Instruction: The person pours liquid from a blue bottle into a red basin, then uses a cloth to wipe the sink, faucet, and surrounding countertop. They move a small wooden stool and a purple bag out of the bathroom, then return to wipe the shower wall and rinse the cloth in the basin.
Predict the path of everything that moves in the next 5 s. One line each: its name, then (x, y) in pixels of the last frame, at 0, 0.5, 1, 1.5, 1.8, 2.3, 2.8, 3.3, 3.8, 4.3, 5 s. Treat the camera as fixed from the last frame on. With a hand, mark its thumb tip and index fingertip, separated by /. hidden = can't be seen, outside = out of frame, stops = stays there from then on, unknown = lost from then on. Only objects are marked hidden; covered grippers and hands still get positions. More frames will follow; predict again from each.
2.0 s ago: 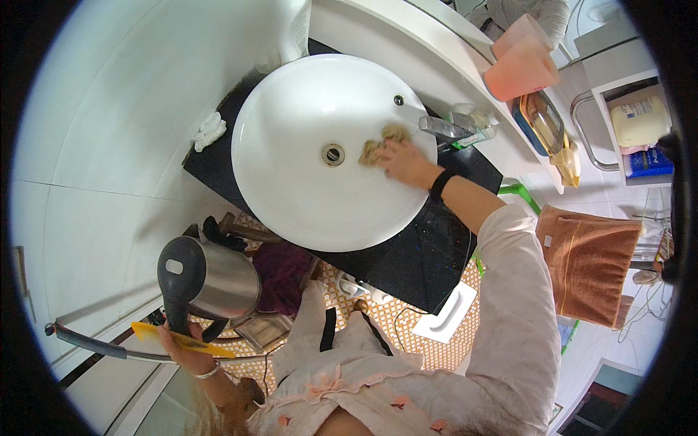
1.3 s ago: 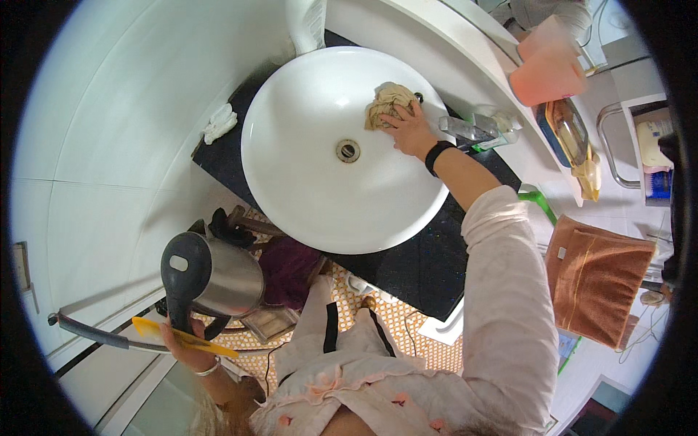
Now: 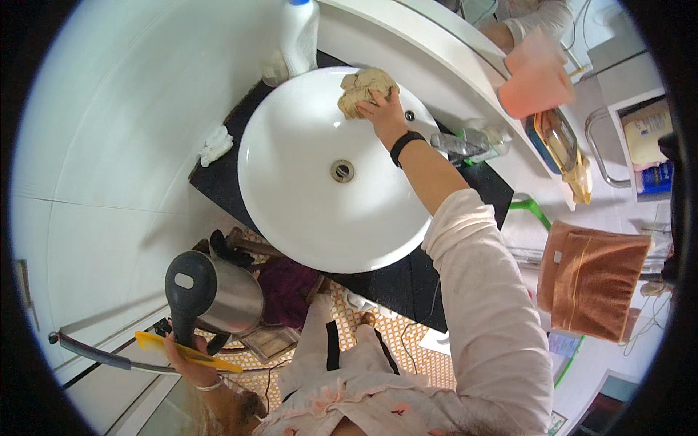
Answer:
beige cleaning cloth: (365, 90) (368, 228) (372, 225) (403, 210) (327, 233) (325, 104) (358, 124) (259, 160) (364, 82) (353, 112) (339, 229)
steel electric kettle: (213, 292) (210, 298) (209, 298) (206, 293) (204, 289) (208, 294) (203, 286) (201, 296) (196, 295) (200, 301) (199, 301)
yellow plastic brush: (188, 352) (186, 359) (182, 360) (182, 355) (179, 354) (183, 354) (178, 350) (179, 357) (176, 359) (179, 362) (177, 365)
left hand: (165, 339)/(174, 328) (185, 349)/(168, 339) (161, 350)/(171, 338) (159, 342)/(171, 333) (155, 341)/(172, 329) (157, 340)/(171, 324) (163, 337)/(167, 323) (166, 345)/(166, 335) (179, 343)/(162, 341) (170, 351)/(169, 340) (158, 353)/(167, 337)
right hand: (374, 120)/(363, 109) (367, 253)/(370, 245) (369, 268)/(361, 261) (404, 255)/(398, 250) (315, 264)/(305, 251) (331, 136)/(319, 119) (367, 154)/(352, 143) (259, 188)/(245, 168) (354, 91)/(365, 71) (362, 118)/(361, 102) (344, 242)/(331, 229)

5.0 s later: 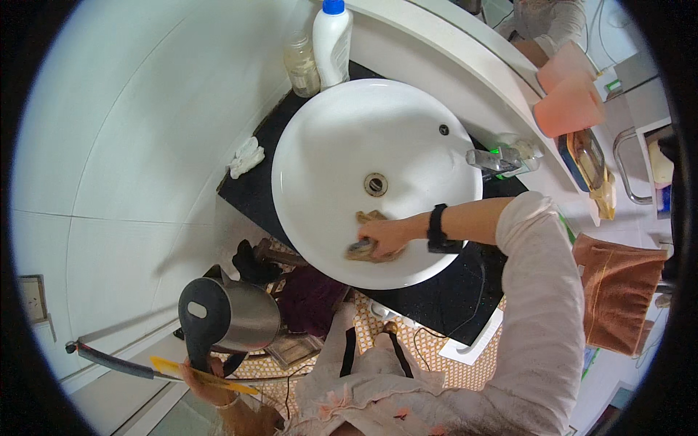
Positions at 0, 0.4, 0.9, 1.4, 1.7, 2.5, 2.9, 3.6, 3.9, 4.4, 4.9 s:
beige cleaning cloth: (371, 242) (336, 187) (357, 240) (369, 213) (362, 179) (352, 192) (370, 156) (349, 173) (411, 165) (277, 160) (390, 203)
left hand: (183, 364)/(193, 348) (181, 364)/(195, 350) (187, 366)/(195, 353) (198, 354)/(195, 347) (181, 358)/(195, 345) (183, 358)/(194, 344) (180, 357)/(191, 344) (199, 367)/(191, 356) (195, 368)/(198, 357) (180, 372)/(198, 360) (184, 379)/(198, 364)
right hand: (376, 255)/(363, 242) (345, 190)/(334, 176) (356, 247)/(347, 231) (372, 217)/(370, 199) (368, 177)/(366, 171) (357, 201)/(352, 193) (375, 180)/(363, 177) (360, 184)/(357, 176) (418, 178)/(409, 166) (290, 176)/(280, 149) (398, 226)/(381, 212)

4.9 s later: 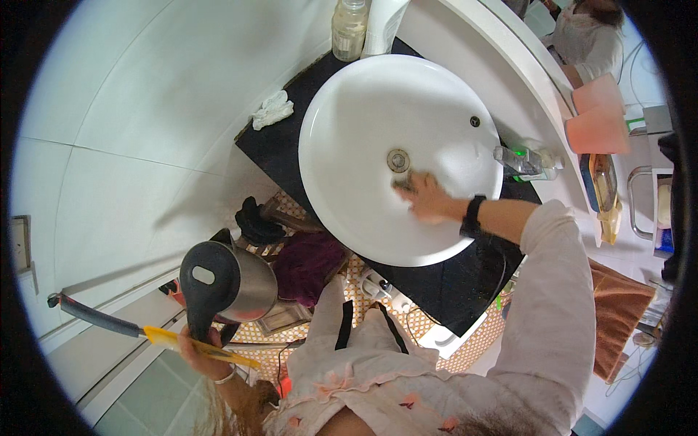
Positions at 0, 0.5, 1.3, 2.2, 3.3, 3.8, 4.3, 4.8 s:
beige cleaning cloth: (408, 182) (405, 105) (381, 215) (390, 222) (399, 179) (443, 186) (412, 230) (405, 230)
steel electric kettle: (227, 282) (230, 280) (234, 283) (240, 286) (230, 275) (230, 273) (240, 272) (237, 283)
yellow plastic brush: (200, 348) (200, 348) (199, 348) (205, 347) (200, 339) (199, 334) (201, 334) (201, 345)
left hand: (173, 338)/(188, 323) (173, 336)/(190, 319) (184, 335)/(188, 320) (195, 333)/(196, 321) (174, 323)/(189, 313) (173, 321)/(186, 307) (207, 319)/(179, 315) (178, 335)/(194, 319)
right hand: (412, 206)/(397, 188) (399, 124)/(383, 111) (373, 199)/(369, 192) (389, 224)/(391, 217) (408, 191)/(402, 172) (436, 169)/(435, 174) (413, 237)/(416, 230) (405, 231)/(414, 227)

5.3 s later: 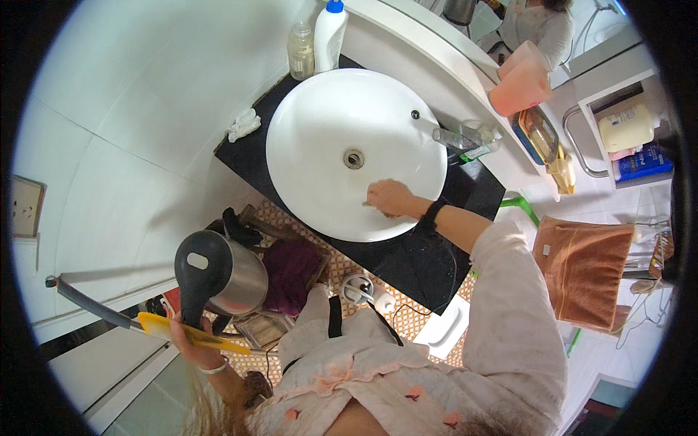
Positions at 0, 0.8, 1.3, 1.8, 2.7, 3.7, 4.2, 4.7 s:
beige cleaning cloth: (384, 209) (445, 169) (489, 265) (494, 301) (400, 356) (339, 390) (318, 405) outside
steel electric kettle: (220, 274) (234, 278) (304, 351) (386, 418) outside outside outside outside
yellow plastic brush: (192, 334) (204, 342) (286, 417) outside outside outside outside outside
left hand: (197, 320)/(178, 310) (183, 332)/(188, 319) (266, 421)/(262, 401) outside outside outside outside outside
right hand: (372, 206)/(376, 199) (441, 150)/(453, 122) (505, 245)/(494, 247) (500, 285)/(489, 288) (394, 348)/(384, 357) (316, 394)/(319, 392) (297, 403)/(300, 406) outside

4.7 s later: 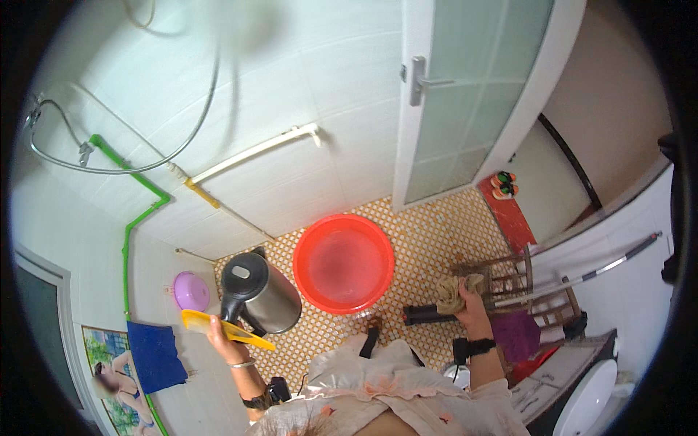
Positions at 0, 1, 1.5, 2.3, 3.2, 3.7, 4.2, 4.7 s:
beige cleaning cloth: (456, 293) (283, 65) (266, 125) (256, 129) (258, 120) (208, 133) (256, 82) (231, 71)
steel electric kettle: (260, 292) (235, 330) (213, 349) (213, 339) (218, 318) (221, 300) (218, 274) (215, 247)
yellow plastic brush: (227, 330) (224, 373) hidden hidden hidden hidden hidden hidden
left hand: (208, 317)/(217, 318) (206, 364)/(207, 360) (199, 389)/(197, 393) (180, 351)/(178, 360) (179, 324)/(181, 334) (182, 296)/(184, 306) (184, 271)/(188, 280) (186, 250)/(192, 258)
right hand: (468, 282)/(455, 278) (283, 70)/(281, 53) (264, 133)/(255, 128) (248, 134)/(254, 127) (249, 118)/(262, 113) (207, 147)/(199, 136) (258, 87)/(256, 85) (229, 77)/(233, 76)

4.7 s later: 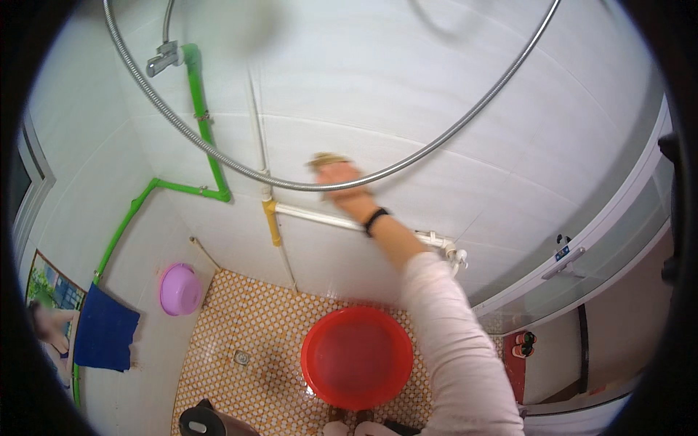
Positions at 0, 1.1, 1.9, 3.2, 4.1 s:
beige cleaning cloth: (329, 170) (518, 170) (515, 203) (517, 308) (540, 331)
steel electric kettle: (214, 423) (261, 347) (310, 413) (293, 331) (396, 253)
yellow plastic brush: hidden hidden outside (240, 412) (349, 265)
left hand: (179, 417)/(181, 413) (226, 362)/(234, 364) outside (198, 385)/(220, 381) (368, 228)/(359, 238)
right hand: (323, 178)/(328, 178) (518, 171)/(524, 162) (520, 193)/(525, 190) (518, 307)/(516, 305) (523, 344)/(522, 345)

